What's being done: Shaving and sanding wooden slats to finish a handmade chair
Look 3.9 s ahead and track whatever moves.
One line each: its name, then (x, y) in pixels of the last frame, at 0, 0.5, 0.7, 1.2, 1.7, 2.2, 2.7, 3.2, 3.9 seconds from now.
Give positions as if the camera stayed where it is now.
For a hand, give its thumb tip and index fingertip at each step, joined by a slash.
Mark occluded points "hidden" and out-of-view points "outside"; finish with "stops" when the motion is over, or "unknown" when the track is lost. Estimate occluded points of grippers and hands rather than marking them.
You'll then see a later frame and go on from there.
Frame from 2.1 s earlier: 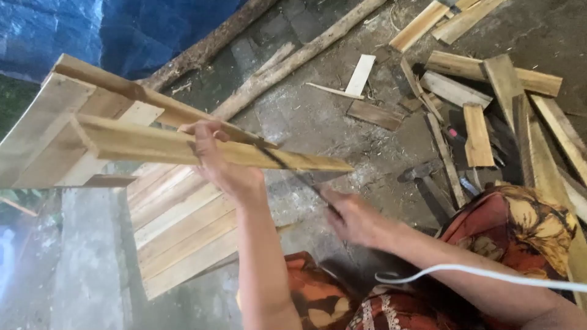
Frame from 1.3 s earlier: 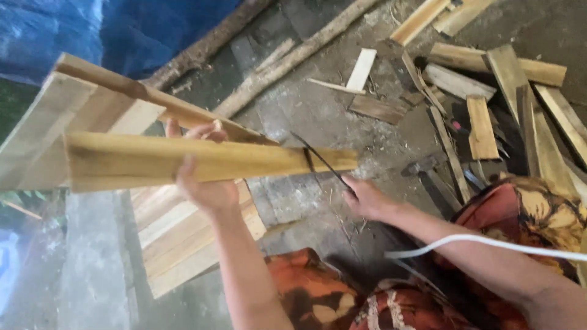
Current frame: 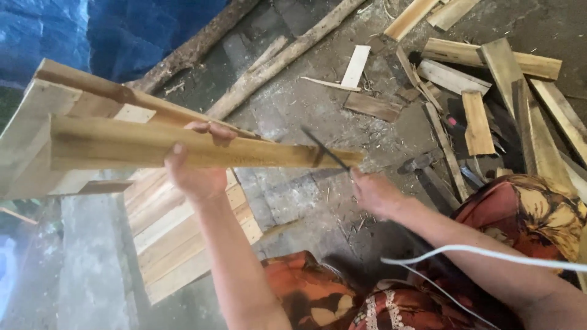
long yellowish wooden slat: (225, 152) (215, 126) (277, 87) (407, 111) (417, 121) (252, 119) (243, 102) (267, 123) (263, 148)
long-handled black billhook: (362, 181) (382, 165) (377, 170) (411, 165) (443, 157) (407, 187) (423, 184) (371, 189) (361, 192)
left hand: (178, 145)/(204, 126) (228, 112)/(230, 98) (301, 73)/(282, 54) (313, 189)/(313, 188) (296, 177)/(301, 172) (137, 123)/(129, 126) (219, 73)/(196, 58) (239, 99)/(228, 80) (240, 111)/(201, 82)
right hand: (361, 197)/(354, 180) (356, 171)/(361, 157) (340, 181)/(344, 135) (383, 128)/(388, 124) (422, 118)/(420, 119) (380, 170)/(377, 163) (393, 163)/(399, 167) (347, 178)/(322, 135) (340, 176)/(318, 135)

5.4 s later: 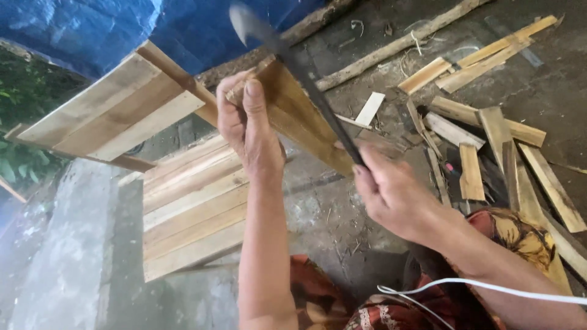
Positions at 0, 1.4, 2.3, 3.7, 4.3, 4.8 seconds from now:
long-handled black billhook: (371, 179) (379, 182) (379, 185) (375, 177) (383, 181) (384, 187)
left hand: (251, 84)/(255, 75) (242, 82)/(244, 78) (234, 87)/(243, 91) (241, 93)/(244, 91) (233, 94)/(241, 97) (228, 92)/(237, 96)
right hand: (356, 172)/(348, 177) (366, 172)/(357, 182) (365, 168)/(367, 179) (359, 172)/(349, 170) (367, 172)/(372, 184) (367, 183)/(360, 172)

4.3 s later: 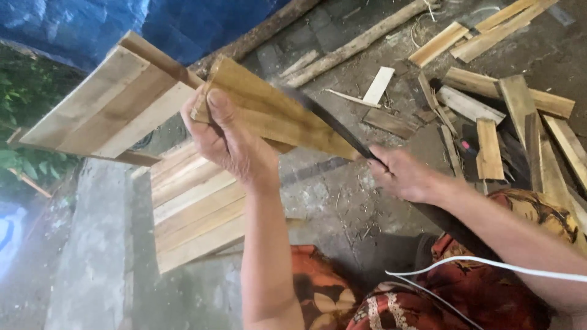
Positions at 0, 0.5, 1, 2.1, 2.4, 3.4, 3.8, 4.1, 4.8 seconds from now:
long yellowish wooden slat: (283, 117) (282, 118) (284, 118) (278, 154) (279, 152) (287, 137) (284, 139) (278, 138) (272, 139)
long-handled black billhook: (385, 170) (389, 175) (375, 170) (363, 199) (351, 204) (386, 187) (400, 190) (384, 186) (403, 193)
left hand: (212, 92)/(222, 94) (208, 89)/(220, 93) (227, 89)/(209, 75) (223, 150)/(168, 144) (221, 152)/(162, 144) (201, 127)/(187, 115) (200, 129)/(184, 115) (188, 127)/(177, 114) (201, 121)/(180, 101)
right hand: (368, 161)/(374, 173) (370, 171)/(363, 159) (364, 168)/(351, 149) (352, 198)/(341, 197) (346, 207)/(320, 183) (369, 183)/(371, 188) (382, 177)/(381, 182) (367, 179)/(358, 173) (384, 175)/(383, 178)

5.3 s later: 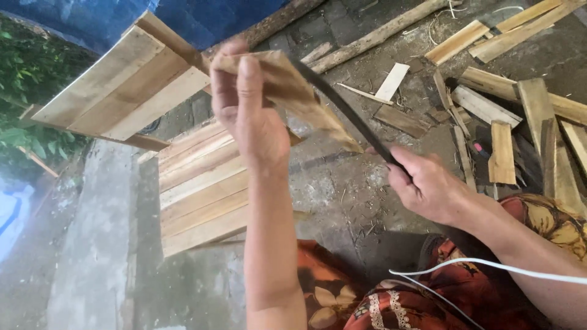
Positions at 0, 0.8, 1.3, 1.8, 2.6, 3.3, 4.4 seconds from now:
long yellowish wooden slat: (303, 101) (302, 104) (283, 117) (272, 121) (274, 129) (262, 125) (406, 136)
long-handled black billhook: (404, 174) (410, 176) (384, 178) (378, 183) (400, 194) (573, 177) hidden
left hand: (253, 64)/(246, 52) (238, 90)/(237, 99) (216, 101)/(213, 109) (198, 100)/(198, 108) (216, 106)/(224, 103) (165, 113)/(158, 80) (284, 96)/(290, 99)
right hand: (392, 172)/(369, 147) (393, 176)/(374, 158) (374, 179)/(366, 178) (360, 179)/(358, 180) (377, 176)/(379, 177) (554, 137)/(553, 135) (526, 180)/(564, 141)

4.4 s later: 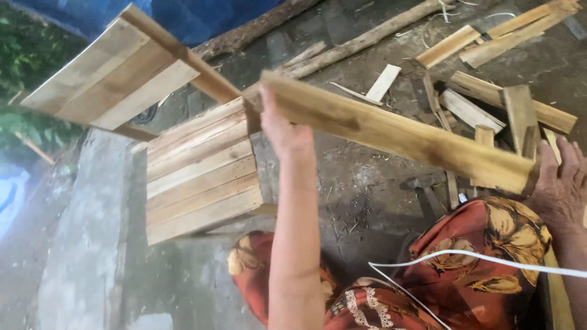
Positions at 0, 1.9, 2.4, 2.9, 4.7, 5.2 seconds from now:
long yellowish wooden slat: (394, 134) (261, 197) stops
handmade wooden chair: (188, 133) (188, 133) (172, 145) (191, 139) (209, 139) (252, 114)
left hand: (263, 87)/(273, 91) (154, 239)/(145, 247) (135, 203)/(138, 207) (150, 194)/(153, 194) (161, 179)/(169, 173) (174, 179)/(176, 170)
right hand: (508, 182)/(546, 144) (384, 102)/(382, 83) (243, 116)/(259, 104) (224, 91)/(232, 76) unknown

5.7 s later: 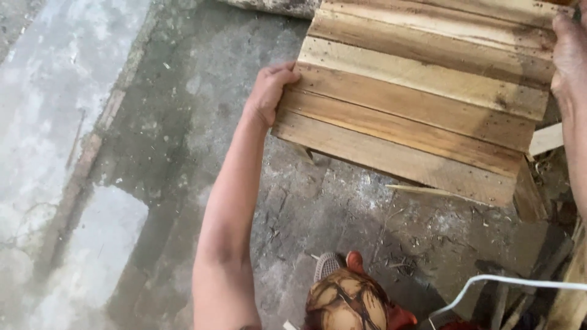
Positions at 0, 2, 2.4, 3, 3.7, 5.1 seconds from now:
handmade wooden chair: (422, 73) (426, 74) (424, 77) (424, 86) (437, 46) (437, 46)
left hand: (292, 78)/(300, 61) (268, 123)/(244, 99) (325, 159)/(299, 144) (323, 162)/(300, 151) (323, 232)/(309, 210) outside/(582, 322)
right hand: (561, 23)/outside (437, 199)/(445, 189) (435, 199)/(444, 191) (433, 207)/(440, 193) outside outside

